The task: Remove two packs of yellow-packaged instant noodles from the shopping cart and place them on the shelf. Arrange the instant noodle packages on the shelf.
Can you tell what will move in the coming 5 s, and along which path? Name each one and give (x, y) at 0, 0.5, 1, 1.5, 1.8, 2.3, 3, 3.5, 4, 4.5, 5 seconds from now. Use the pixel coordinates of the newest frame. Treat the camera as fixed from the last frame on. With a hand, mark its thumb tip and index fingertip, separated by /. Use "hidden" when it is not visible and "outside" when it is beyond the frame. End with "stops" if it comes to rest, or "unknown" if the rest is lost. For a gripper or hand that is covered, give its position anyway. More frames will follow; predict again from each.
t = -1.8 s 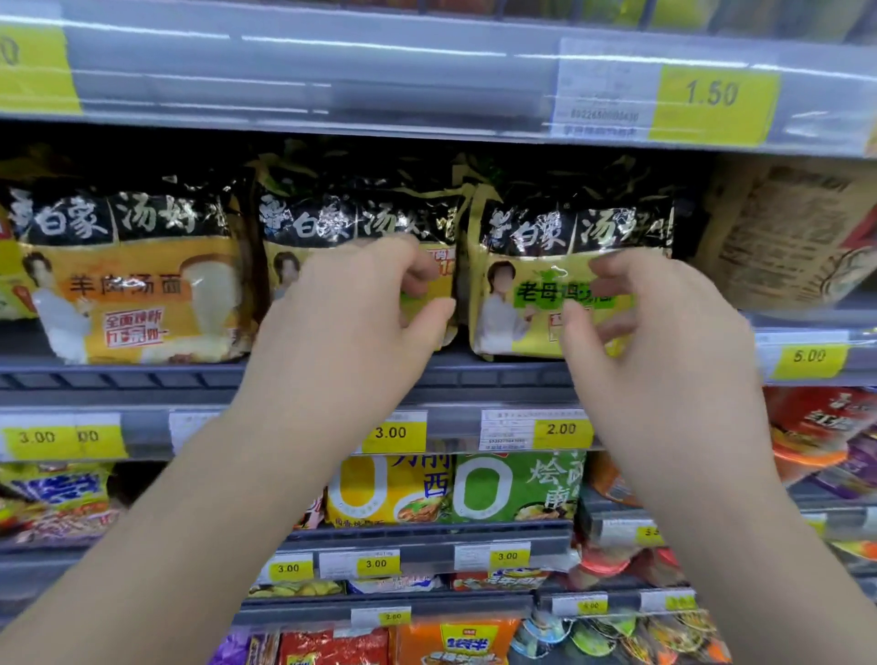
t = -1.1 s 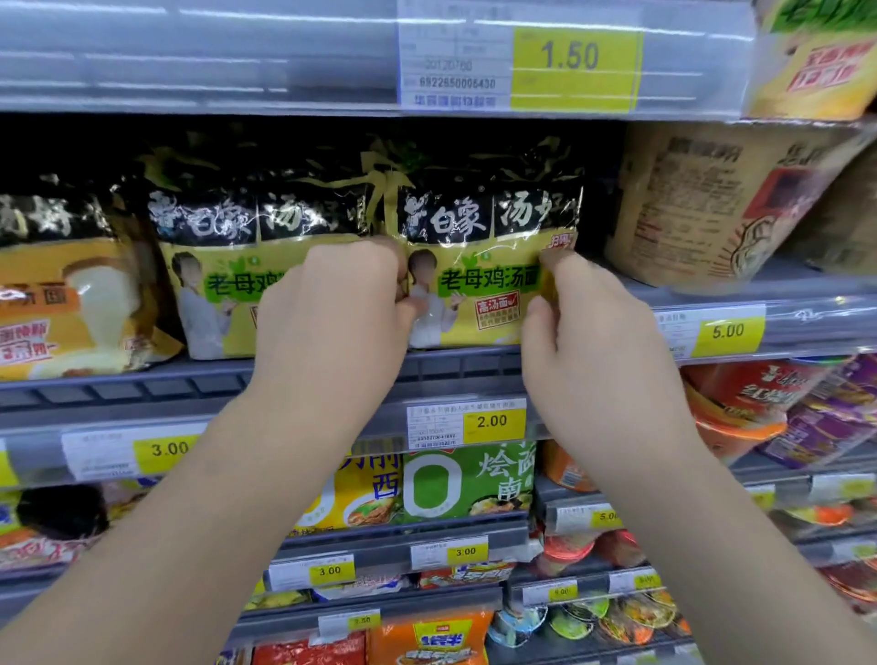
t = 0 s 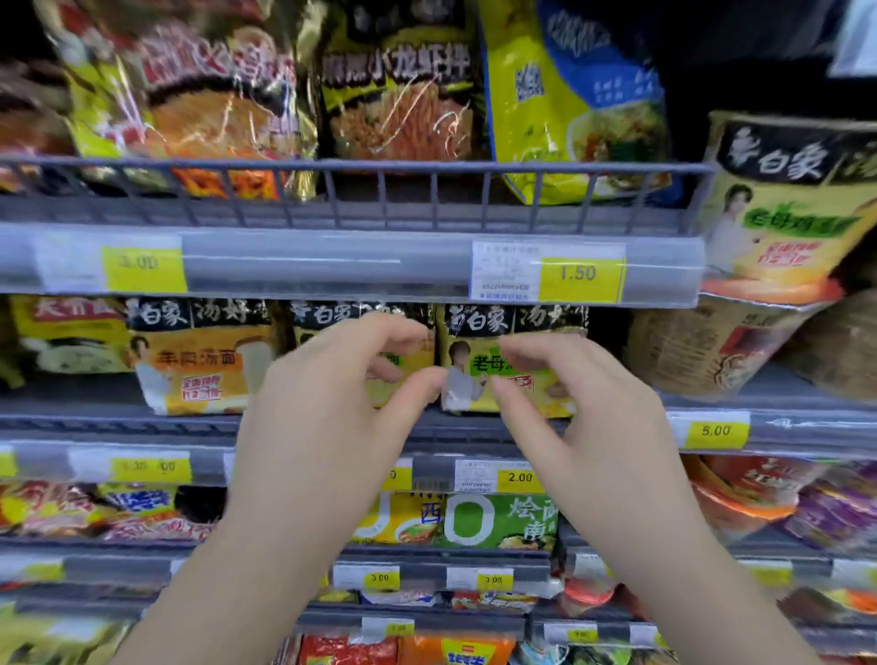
gold noodle pack with cartoon chicken: (199, 96) (199, 96) (199, 96) (200, 92) (211, 102) (197, 97) (175, 95) stops

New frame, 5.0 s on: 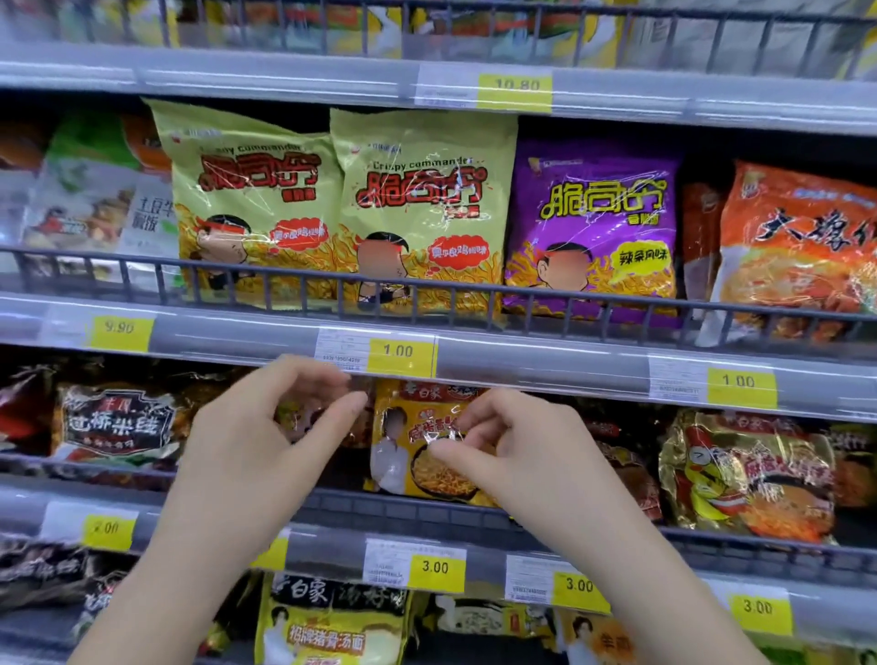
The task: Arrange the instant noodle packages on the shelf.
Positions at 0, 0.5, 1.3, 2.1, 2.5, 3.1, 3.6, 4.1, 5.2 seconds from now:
left hand: (362, 401)/(354, 393) (182, 264)/(170, 251) (194, 209)/(183, 212) (218, 183)/(198, 177) (185, 136)/(158, 116) (216, 197)/(200, 166) (397, 249)/(372, 236) (442, 240)/(420, 233) (797, 279)/(772, 257)
right hand: (431, 436)/(456, 427) (277, 327)/(289, 334) (329, 221)/(361, 217) (300, 240)/(313, 193) (287, 212)/(300, 154) (383, 216)/(394, 178) (471, 241)/(504, 247) (545, 243)/(570, 259) outside

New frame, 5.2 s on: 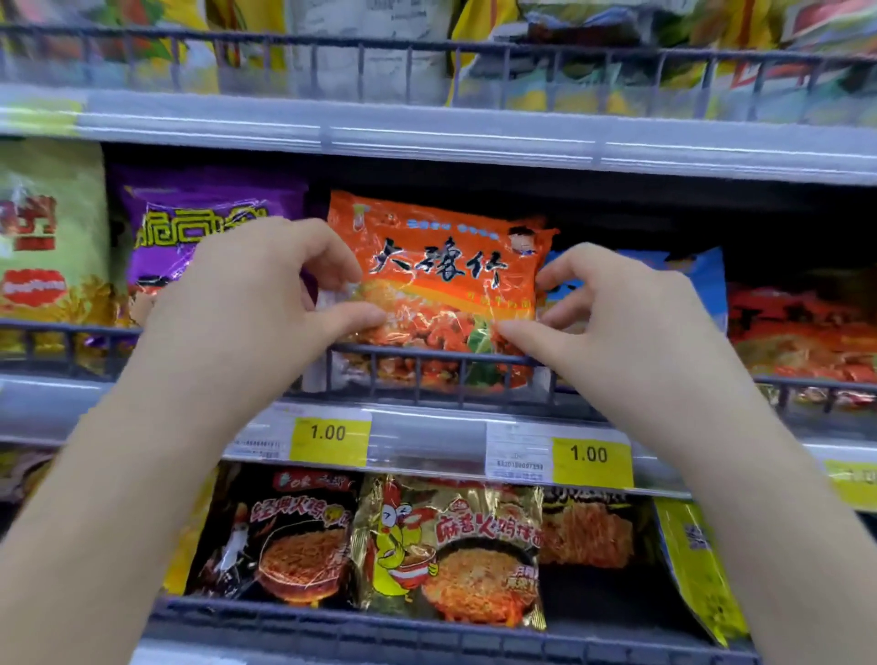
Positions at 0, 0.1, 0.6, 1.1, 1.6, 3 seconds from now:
blue Dayuzhu noodle pack: (678, 288) (678, 288) (678, 288) (678, 288) (678, 288) (641, 318)
left hand: (391, 314)/(355, 290) (389, 318)/(356, 301) (400, 321)/(361, 318) (425, 322)/(380, 310) (618, 330)/(605, 327) (616, 448)/(567, 427)
right hand: (492, 317)/(530, 287) (491, 312)/(526, 279) (477, 314)/(510, 278) (511, 314)/(539, 292) (748, 331)/(768, 318) (666, 329)/(701, 322)

